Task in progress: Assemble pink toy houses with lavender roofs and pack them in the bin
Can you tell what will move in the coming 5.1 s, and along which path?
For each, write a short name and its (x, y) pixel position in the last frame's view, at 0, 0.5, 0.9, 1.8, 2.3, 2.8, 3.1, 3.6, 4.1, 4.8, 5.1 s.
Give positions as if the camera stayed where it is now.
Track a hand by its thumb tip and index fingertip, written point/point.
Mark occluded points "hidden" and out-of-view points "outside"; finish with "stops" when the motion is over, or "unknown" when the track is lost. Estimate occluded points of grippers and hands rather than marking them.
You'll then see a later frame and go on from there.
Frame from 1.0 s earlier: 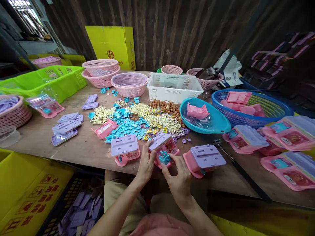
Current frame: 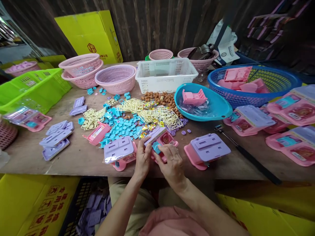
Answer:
pink toy house with lavender roof: (120, 153) (120, 153) (120, 153) (120, 153) (120, 153) (120, 154) (111, 161) (111, 158) (121, 156) (123, 153) (122, 152)
pink toy house with lavender roof: (160, 142) (160, 141) (160, 140) (159, 146) (159, 151) stops
small blue plastic toy part: (157, 147) (156, 147) (155, 146) (157, 151) (159, 163) stops
small blue plastic toy part: hidden hidden hidden hidden hidden hidden (118, 156) (113, 153) (121, 164) (115, 160) (115, 158)
left hand: (149, 143)/(151, 139) (147, 141)/(149, 139) (150, 143)/(148, 138) (159, 157)/(150, 141) (143, 169)/(141, 156) (114, 164)/(104, 155) (107, 162)/(108, 154) (104, 162)/(104, 150) (111, 157)/(110, 147) (109, 159)/(111, 151) (108, 157)/(112, 151)
right hand: (156, 152)/(157, 147) (156, 151)/(158, 148) (156, 151)/(156, 147) (160, 148)/(165, 131) (137, 129)/(132, 128) unknown

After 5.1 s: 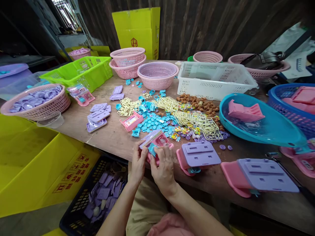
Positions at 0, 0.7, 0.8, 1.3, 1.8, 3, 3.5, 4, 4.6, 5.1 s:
pink toy house with lavender roof: (156, 146) (156, 145) (155, 143) (154, 148) (153, 148) (158, 151) (152, 154) (148, 149) stops
small blue plastic toy part: (153, 149) (151, 148) (151, 148) (149, 151) (148, 150) (154, 156) (148, 164) (144, 161) stops
small blue plastic toy part: (136, 133) (136, 133) (136, 133) (136, 133) (136, 133) (136, 133) (136, 133) (135, 133) (134, 131) (252, 189)
left hand: (145, 146)/(146, 142) (143, 146)/(144, 141) (142, 145)/(144, 141) (151, 152)/(144, 141) (150, 152)/(145, 140) (156, 161)/(148, 144) (151, 170)/(144, 145) (141, 158)/(135, 136) (133, 140)/(127, 128) (264, 191)/(242, 191)
right hand: (153, 154)/(151, 149) (152, 152)/(152, 149) (153, 152)/(151, 149) (155, 146)/(160, 132) (151, 146)/(160, 131) (157, 152)/(164, 136) (156, 136)/(152, 127) (134, 135)/(137, 134) (137, 133)/(141, 136) (250, 197)/(249, 181)

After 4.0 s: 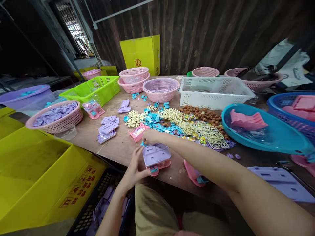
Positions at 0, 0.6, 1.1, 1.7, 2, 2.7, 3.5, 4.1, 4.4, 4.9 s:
pink toy house with lavender roof: (278, 185) (278, 185) (278, 185) (271, 188) (264, 187) (263, 182) (261, 179) (264, 180) (264, 179) (268, 183)
small blue plastic toy part: (143, 143) (144, 141) (264, 197) outside (308, 212) (274, 187) (267, 183) (270, 184) (270, 185) (264, 186)
left hand: (150, 167)/(144, 146) (144, 149)/(138, 138) (273, 197)/(252, 199) (291, 202)/(286, 188) (275, 190)/(261, 170) (256, 177)/(246, 164) (252, 176)/(245, 167) (252, 176)/(243, 165) (253, 176)/(244, 165) (278, 196)/(249, 166)
right hand: (142, 145)/(145, 143) (146, 142)/(150, 145) (262, 206)/(258, 188) outside (310, 219)/outside (271, 192)/(280, 189) (265, 187)/(264, 182) (268, 192)/(277, 194) (266, 191)/(277, 194) (281, 185)/(280, 168)

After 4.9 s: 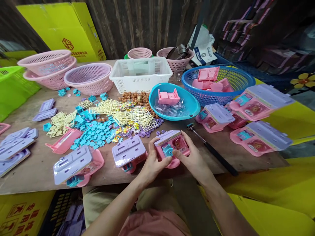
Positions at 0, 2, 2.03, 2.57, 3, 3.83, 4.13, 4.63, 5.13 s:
pink toy house with lavender roof: (172, 147) (153, 146) (152, 147) (153, 140) stops
left hand: (172, 157)/(161, 139) (81, 123)/(81, 124) (80, 123)/(81, 124) (79, 126)/(84, 125) (92, 126)/(93, 124) (71, 124)/(70, 123) (80, 122)/(84, 121) (106, 138)/(109, 139) (158, 131)/(158, 132)
right hand: (173, 148)/(179, 132) (143, 146)/(138, 143) (143, 146)/(138, 143) (132, 149)/(129, 142) (125, 142)/(121, 138) (90, 121)/(92, 117) (107, 128)/(109, 124) (117, 116)/(119, 116) (182, 134)/(181, 137)

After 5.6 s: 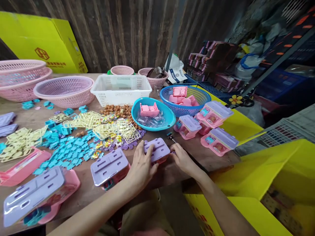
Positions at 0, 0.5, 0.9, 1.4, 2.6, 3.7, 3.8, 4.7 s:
pink toy house with lavender roof: (157, 152) (155, 155) (155, 154) (155, 154) (161, 164) stops
small blue plastic toy part: (108, 186) (108, 186) (108, 186) (108, 186) (108, 186) (111, 177) (111, 177) (105, 180)
small blue plastic toy part: (153, 165) (154, 164) (155, 162) (156, 163) (160, 180) stops
tiny lavender round cap: hidden hidden (167, 162) (159, 165) hidden hidden hidden hidden
tiny lavender round cap: hidden hidden hidden hidden hidden (121, 179) (115, 180) (112, 177)
left hand: (154, 164)/(154, 147) (152, 152)/(147, 142) (153, 151)/(147, 142) (154, 150)/(148, 141) (144, 183)/(142, 170) (106, 165)/(103, 155) (109, 164)/(104, 155) (109, 164)/(103, 155)
right hand: (172, 153)/(170, 154) (172, 158)/(172, 162) (170, 162)/(169, 166) (160, 165)/(160, 170) (158, 144)/(157, 144) (128, 176)/(129, 182) (117, 181)/(117, 187) (114, 178)/(115, 183)

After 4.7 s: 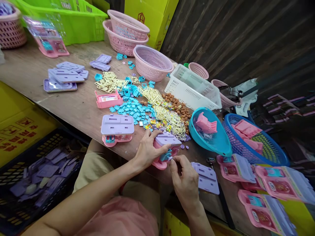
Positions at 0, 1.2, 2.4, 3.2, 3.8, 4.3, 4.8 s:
pink toy house with lavender roof: (118, 129) (118, 129) (136, 137) (138, 136) (135, 137) (131, 136) (189, 139)
pink toy house with lavender roof: (203, 179) (203, 179) (203, 179) (203, 179) (203, 179) (192, 178) (247, 207)
small blue plastic toy part: (166, 156) (162, 163) (162, 163) (162, 163) (162, 163) (162, 163) hidden
small blue plastic toy part: (110, 139) (110, 139) (133, 146) (136, 144) (128, 147) (119, 145) (177, 148)
small blue plastic toy part: (192, 190) (192, 190) (192, 190) (192, 190) (192, 190) (190, 188) (235, 197)
left hand: (168, 145)/(164, 133) (145, 150)/(152, 139) (134, 130)/(131, 121) (136, 129)/(132, 121) (131, 134)/(131, 123) (129, 137)/(135, 124) (185, 141)/(199, 118)
right hand: (172, 160)/(170, 164) (184, 146)/(181, 145) (138, 148)/(137, 155) (138, 148)/(136, 156) (145, 155)/(140, 153) (195, 192)/(195, 160) (244, 206)/(268, 201)

